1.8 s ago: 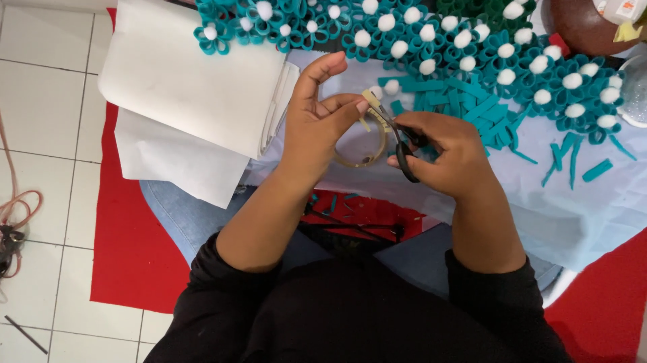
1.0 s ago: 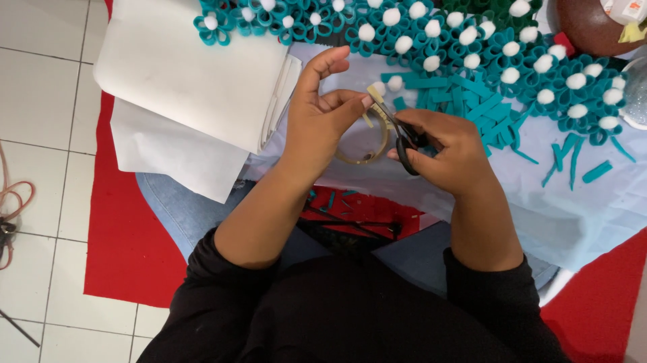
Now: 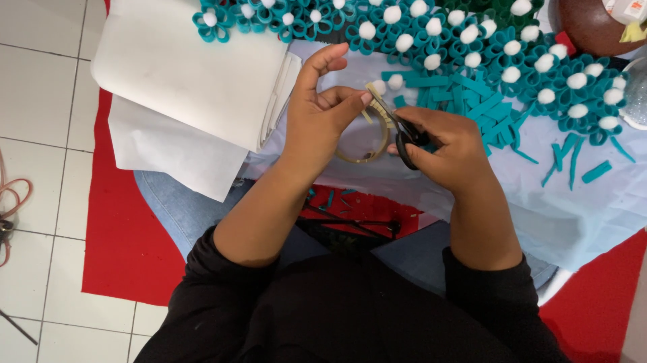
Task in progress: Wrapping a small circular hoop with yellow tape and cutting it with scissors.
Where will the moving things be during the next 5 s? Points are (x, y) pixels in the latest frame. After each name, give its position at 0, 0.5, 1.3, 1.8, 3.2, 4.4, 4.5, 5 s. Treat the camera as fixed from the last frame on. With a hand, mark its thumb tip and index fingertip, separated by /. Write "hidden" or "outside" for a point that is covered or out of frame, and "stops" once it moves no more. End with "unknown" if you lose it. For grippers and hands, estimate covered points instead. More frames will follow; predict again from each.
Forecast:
right hand: (401, 150)/(398, 112) (403, 151)/(396, 114) (393, 155)/(395, 117) (390, 158)/(395, 116) (398, 167)/(398, 127) (390, 154)/(392, 113) (390, 153)/(391, 113) (397, 148)/(391, 109)

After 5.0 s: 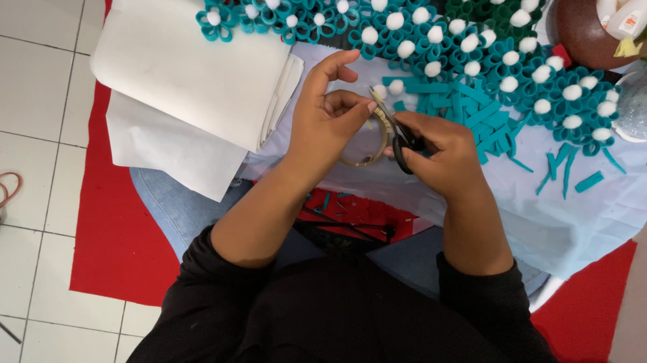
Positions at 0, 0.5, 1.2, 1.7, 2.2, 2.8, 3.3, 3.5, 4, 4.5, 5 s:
black-handled scissors: (397, 133) (397, 132) (406, 133) (413, 139) (415, 143) (415, 141) (415, 146) (434, 144) (430, 162) stops
left hand: (373, 112)/(353, 56) (371, 112)/(354, 57) (372, 114)/(358, 59) (378, 118)/(369, 59) (379, 121)/(372, 57) (378, 121)/(368, 58) (382, 123)/(371, 62) (378, 119)/(365, 60) (374, 143)/(383, 64) (376, 151)/(389, 68) (377, 151)/(389, 67)
right hand: (397, 153)/(394, 114) (398, 153)/(396, 116) (398, 156)/(403, 118) (434, 154)/(395, 140) (446, 144)/(395, 147) (443, 146)/(392, 142) (443, 156)/(392, 149) (439, 174)/(417, 133) (450, 185)/(420, 150) (441, 185)/(417, 152) (438, 176)/(418, 151)

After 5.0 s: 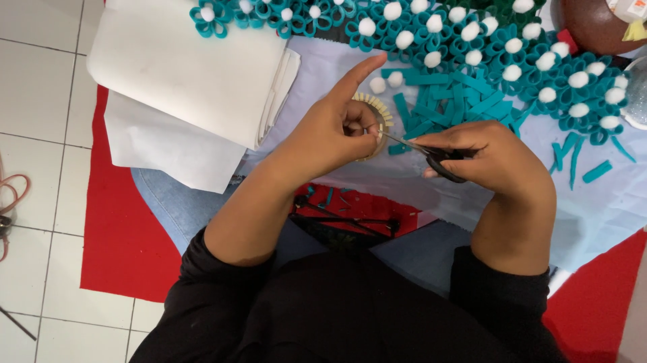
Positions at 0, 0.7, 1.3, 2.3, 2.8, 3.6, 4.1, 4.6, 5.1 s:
black-handled scissors: (429, 155) (433, 149) (432, 152) (444, 107) (455, 100) (460, 111) (454, 108) (461, 105) (406, 136)
left hand: (373, 145)/(383, 58) (381, 119)/(381, 63) (388, 115)/(390, 108) (361, 102)/(358, 45) (392, 137)/(401, 83) (395, 123)/(406, 87) (397, 128)/(408, 93) (395, 126)/(404, 88) (337, 94)/(352, 46)
right hand: (439, 170)/(418, 145) (446, 167)/(418, 146) (453, 170)/(418, 153) (414, 133)/(439, 95) (426, 125)/(453, 90) (422, 124)/(456, 97) (418, 118)/(450, 93) (423, 113)/(461, 86) (389, 165)/(399, 127)

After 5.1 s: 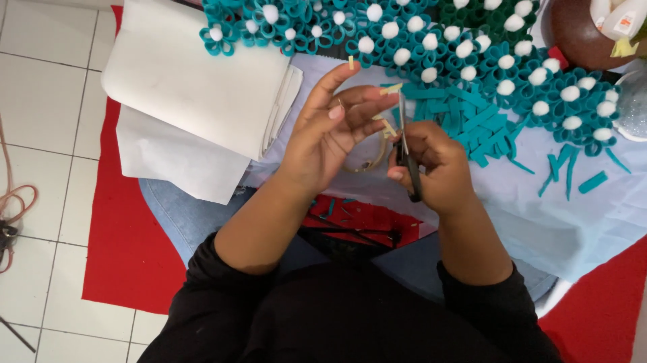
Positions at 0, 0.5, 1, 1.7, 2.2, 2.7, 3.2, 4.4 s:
black-handled scissors: (405, 149) (402, 151) (403, 149) (405, 143) (397, 141) (409, 146) (404, 156) (415, 132)
left hand: (339, 110)/(354, 65) (347, 113)/(359, 70) (349, 113)/(361, 69) (355, 112)/(359, 69) (370, 114)/(371, 72) (375, 123)/(372, 78) (367, 115)/(366, 72) (359, 114)/(343, 61)
right hand: (390, 176)/(399, 140) (386, 178)/(395, 144) (386, 175)/(396, 140) (387, 162)/(401, 132) (383, 156)/(393, 130) (408, 162)/(395, 143) (393, 177)/(391, 148) (395, 154)/(408, 123)

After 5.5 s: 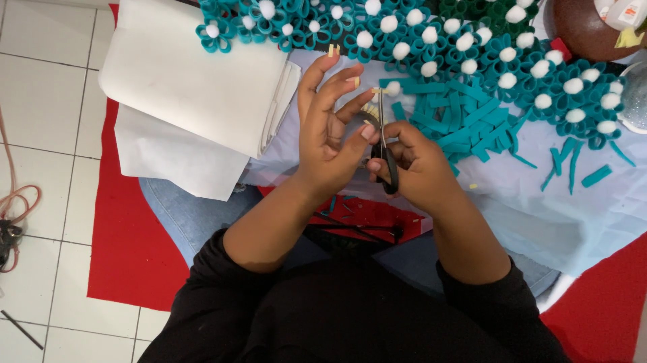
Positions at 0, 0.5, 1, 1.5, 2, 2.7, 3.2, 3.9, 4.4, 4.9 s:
black-handled scissors: (384, 146) (384, 145) (389, 136) (387, 140) (392, 153) (439, 123) (432, 121) stops
left hand: (371, 127)/(356, 81) (373, 126)/(360, 85) (366, 120)/(352, 76) (365, 122)/(349, 74) (362, 124)/(351, 66) (371, 126)/(368, 82) (380, 133)/(387, 97) (381, 126)/(389, 99) stops
right hand: (371, 166)/(377, 143) (370, 164)/(377, 141) (372, 157)/(387, 126) (372, 164)/(382, 135) (392, 170)/(378, 150) (444, 141)/(435, 110) (406, 139)/(407, 121) (398, 142)/(398, 144) (392, 141)/(393, 144) (391, 141)/(393, 145)

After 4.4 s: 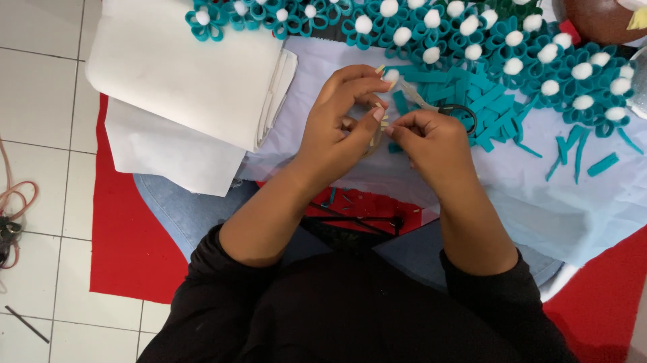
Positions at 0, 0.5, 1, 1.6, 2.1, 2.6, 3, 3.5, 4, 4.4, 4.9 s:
right hand: (390, 130)/(392, 133) (390, 130)/(391, 134) (387, 131)/(393, 133) (408, 115)/(411, 131) (411, 117)/(408, 105) (405, 130)/(402, 128) (393, 134)/(396, 137) stops

